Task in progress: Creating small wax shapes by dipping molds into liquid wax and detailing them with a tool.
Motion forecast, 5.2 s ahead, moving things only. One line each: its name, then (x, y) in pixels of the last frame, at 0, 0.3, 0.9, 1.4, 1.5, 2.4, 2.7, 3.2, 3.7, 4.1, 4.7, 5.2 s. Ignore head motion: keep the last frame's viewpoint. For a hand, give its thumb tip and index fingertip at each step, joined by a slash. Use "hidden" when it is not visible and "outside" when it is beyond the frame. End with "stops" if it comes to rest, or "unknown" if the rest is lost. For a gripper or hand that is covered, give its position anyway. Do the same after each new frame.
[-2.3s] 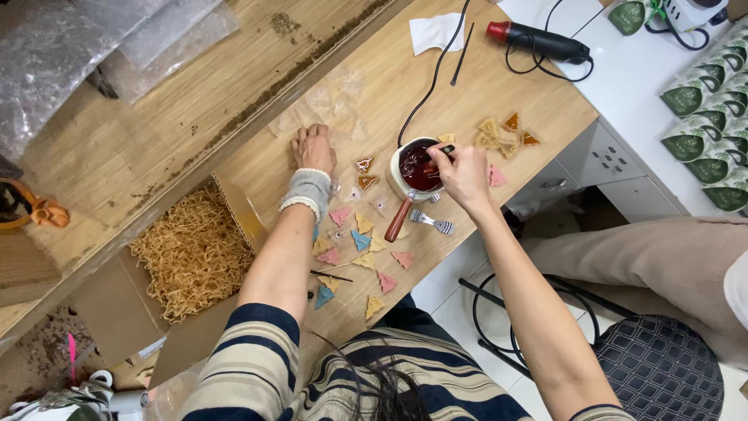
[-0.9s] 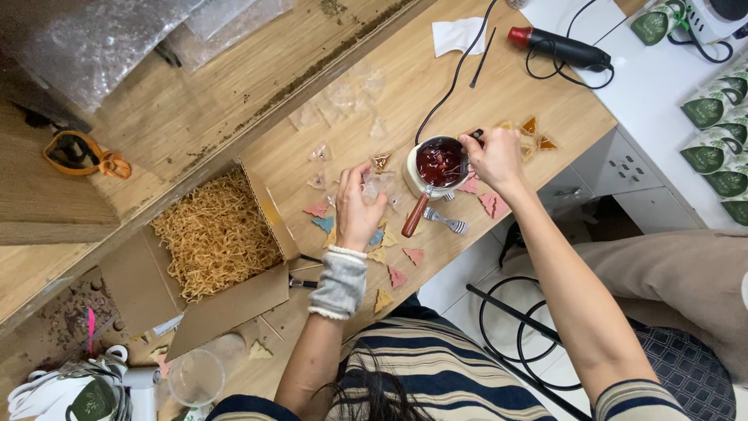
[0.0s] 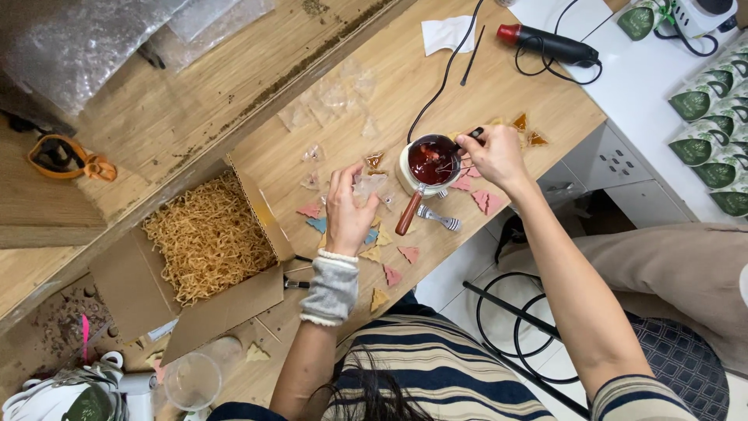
black-handled stirring tool: (470, 137) (457, 151) (452, 147) (460, 143) (455, 146) (444, 153) (456, 148) (460, 149) (458, 145) (475, 139) (449, 153) (470, 136)
left hand: (374, 194)/(361, 166) (376, 196)/(361, 167) (375, 198)/(362, 169) (375, 199)/(362, 170) (375, 198)/(362, 170) (378, 199)/(366, 171) (377, 200)/(366, 171) (379, 203)/(367, 176) (374, 203)/(363, 177) (368, 206)/(356, 178) stops
right hand: (458, 139)/(461, 145) (449, 153)/(452, 152) (443, 149)/(444, 149) (451, 143)/(452, 144) (447, 147)/(448, 148) (435, 158)/(443, 162) (447, 150)/(451, 154) (449, 149)/(450, 149) (447, 146)/(447, 146) (464, 135)/(459, 140) (441, 159)/(449, 165) (465, 132)/(466, 132)

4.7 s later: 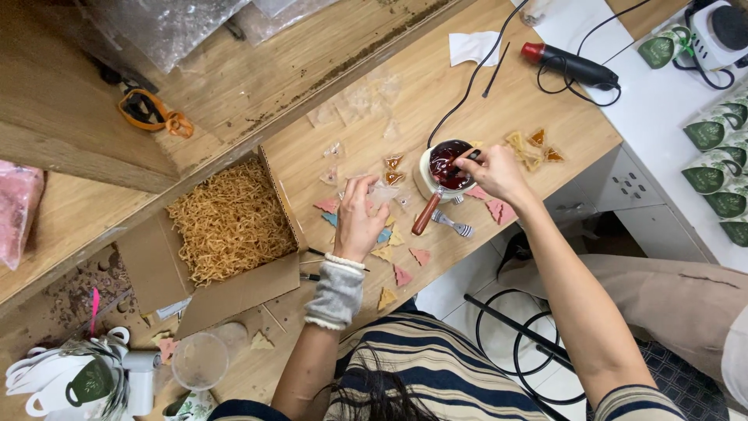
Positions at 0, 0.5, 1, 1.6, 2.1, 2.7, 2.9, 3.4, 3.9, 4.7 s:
black-handled stirring tool: (467, 158) (490, 142) (482, 140) (484, 144) (484, 148) (502, 187) (498, 212) (460, 231) (448, 240) (448, 240)
clear tree-shaped mold: (383, 193) (381, 193) (378, 192) (383, 196) (384, 199) (364, 157) (369, 151) stops
left hand: (385, 204)/(377, 176) (384, 204)/(376, 177) (382, 203)/(373, 178) (386, 206)/(378, 180) (388, 208)/(379, 183) (366, 164)/(355, 148) (364, 159)/(359, 144) (375, 196)/(364, 180) (374, 206)/(373, 187) (385, 213)/(378, 207)
right hand: (458, 164)/(465, 170) (484, 139)/(485, 138) (475, 136)/(472, 138) (477, 140)/(475, 141) (477, 144)/(478, 143) (509, 188)/(504, 185) (508, 216)/(506, 214) (467, 242)/(469, 232) (480, 204)/(488, 199) (476, 167)/(474, 159)

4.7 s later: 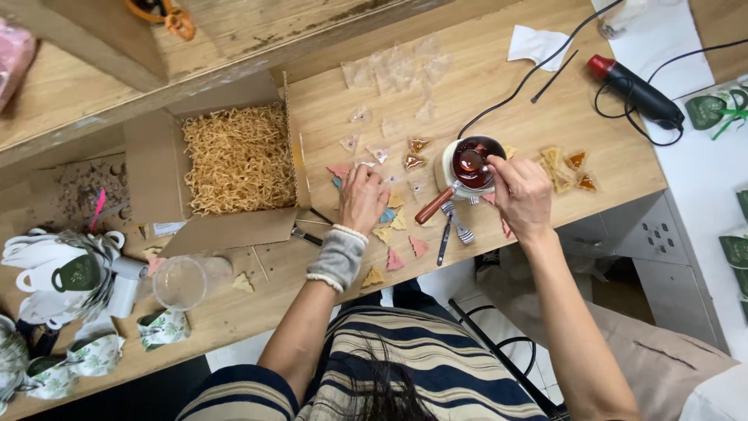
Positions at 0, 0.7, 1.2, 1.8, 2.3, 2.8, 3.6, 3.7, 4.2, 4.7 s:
small metal ladle with wire handle: (472, 161) (465, 166) (476, 163) (478, 141) (491, 144) (474, 168) (482, 144) (483, 142) (489, 146) (475, 163)
clear tree-shaped mold with wick: (394, 179) (425, 179) (437, 164) (449, 158) (449, 159) (447, 166) (458, 161) (459, 160) (455, 159) (446, 162)
left hand: (387, 192)/(382, 184) (416, 194)/(406, 186) (431, 172)/(427, 161) (443, 168)/(439, 155) (441, 168)/(439, 156) (435, 177)/(432, 163) (448, 171)/(443, 157) (448, 169)/(444, 157) (443, 170)/(441, 158) (434, 173)/(434, 160)
right hand: (490, 167)/(491, 158) (507, 151)/(504, 149) (529, 153)/(521, 156) (512, 152)/(513, 147) (538, 151)/(538, 146) (511, 161)/(510, 158) (524, 158)/(525, 151) (519, 164)/(522, 154) (534, 156)/(536, 149) (514, 160)/(512, 155)

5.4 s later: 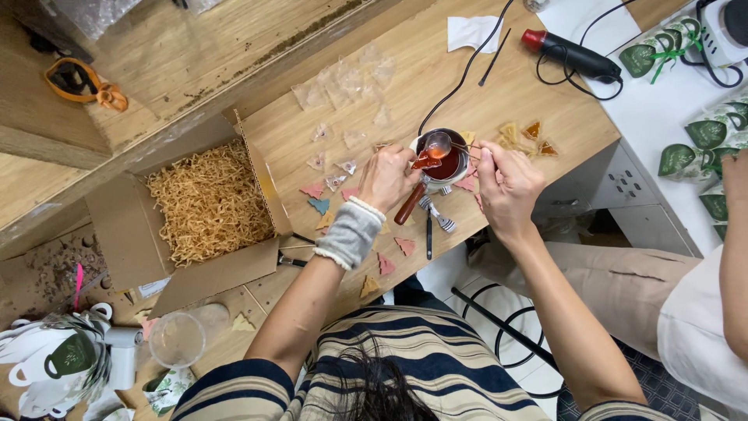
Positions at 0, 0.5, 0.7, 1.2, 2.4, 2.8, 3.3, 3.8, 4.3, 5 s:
small metal ladle with wire handle: (439, 144) (462, 150) (460, 151) (460, 148) (449, 158) (448, 159) (440, 165) (444, 160) (451, 140) (455, 142)
clear tree-shaped mold with wick: (425, 160) (429, 140) (424, 114) (424, 86) (411, 97) stops
clear tree-shaped mold with wick: (347, 167) (347, 167) (347, 167) (347, 167) (347, 167) (347, 167) (361, 156) (411, 153) (432, 147) (424, 148)
left hand: (417, 173)/(411, 164) (412, 160)/(407, 149) (405, 140)/(399, 130) (405, 123)/(399, 113) (357, 151)/(350, 131) (362, 175)/(350, 154) (369, 168)/(357, 146) (412, 170)/(404, 137) (435, 168)/(432, 122) (426, 169)/(419, 123)
right hand: (486, 149)/(484, 142) (526, 138)/(515, 139) (519, 143)/(511, 142) (516, 147)/(509, 146) (502, 151)/(495, 150) (496, 150)/(490, 149) (473, 153)/(473, 151) (491, 145)/(486, 146) (501, 134)/(500, 132) (498, 139)/(496, 137)

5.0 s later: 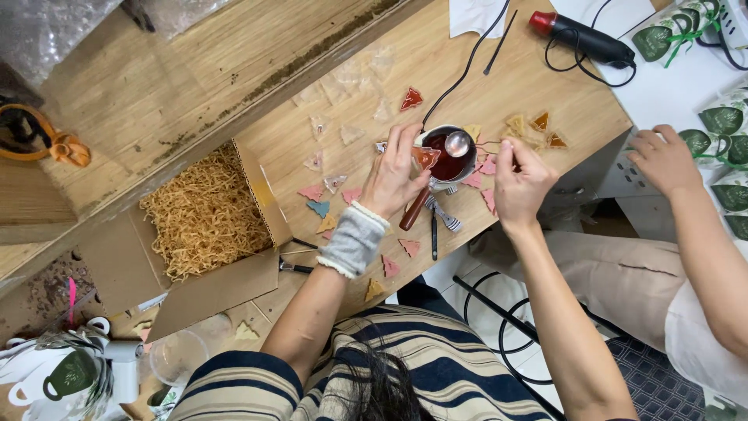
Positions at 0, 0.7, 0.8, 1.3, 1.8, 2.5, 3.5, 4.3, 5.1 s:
small metal ladle with wire handle: (458, 144) (451, 157) (456, 154) (458, 136) (455, 144) (460, 145) (459, 140) (454, 148) (439, 163)
clear tree-shaped mold with wick: (425, 157) (421, 163) (424, 163) (438, 154) (429, 156) (429, 158) (364, 141) (350, 152) (349, 157)
clear tree-shaped mold with wick: (319, 126) (319, 126) (319, 126) (319, 126) (319, 126) (319, 126) (319, 126) (319, 126) (347, 142)
left hand: (427, 173)/(420, 124) (421, 178)/(415, 129) (422, 178)/(418, 129) (438, 172)/(432, 122) (431, 174)/(425, 123) (429, 175)/(424, 126) (375, 153)/(351, 120) (357, 158)/(336, 130) (352, 148)/(332, 126)
right hand: (506, 141)/(503, 139) (504, 145)/(496, 145) (512, 141)/(504, 145) (497, 161)/(499, 149) (495, 148)/(494, 143) (515, 143)/(512, 139) (536, 150)/(524, 145) (529, 158)/(518, 154) (481, 149)/(477, 146)

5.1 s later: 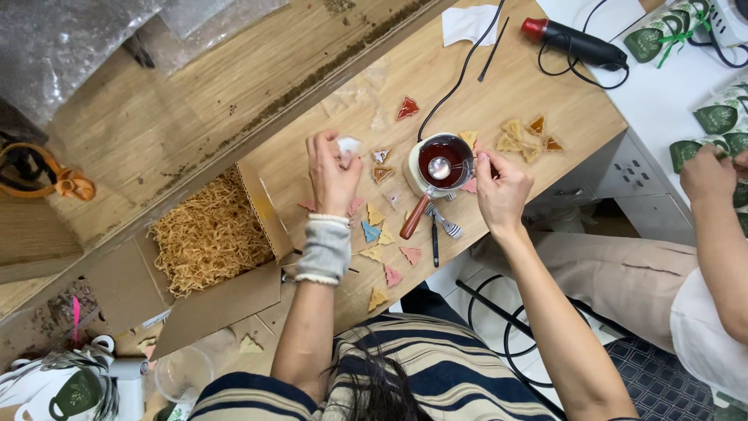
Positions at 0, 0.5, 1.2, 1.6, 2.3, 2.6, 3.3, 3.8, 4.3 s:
small metal ladle with wire handle: (441, 168) (443, 170) (459, 152) (456, 150) (444, 174) (449, 169) (455, 146) (450, 162) (448, 171)
clear tree-shaped mold with wick: (347, 149) (395, 179) (438, 164) (441, 163) (426, 167) (422, 167) (439, 163) (425, 165) (424, 168)
left hand: (352, 155)/(333, 133) (398, 190)/(387, 156) (437, 176)/(435, 131) (441, 174)/(432, 128) (427, 175)/(418, 138) (424, 177)/(415, 139) (439, 172)/(431, 133) (426, 174)/(417, 137) (424, 176)/(417, 139)
right hand: (483, 154)/(478, 151) (481, 157)/(480, 151) (516, 147)/(514, 142) (494, 176)/(495, 163) (474, 166)/(473, 163) (500, 156)/(492, 159) (491, 169)/(494, 159) (488, 160)/(488, 154) (494, 162)/(489, 158)

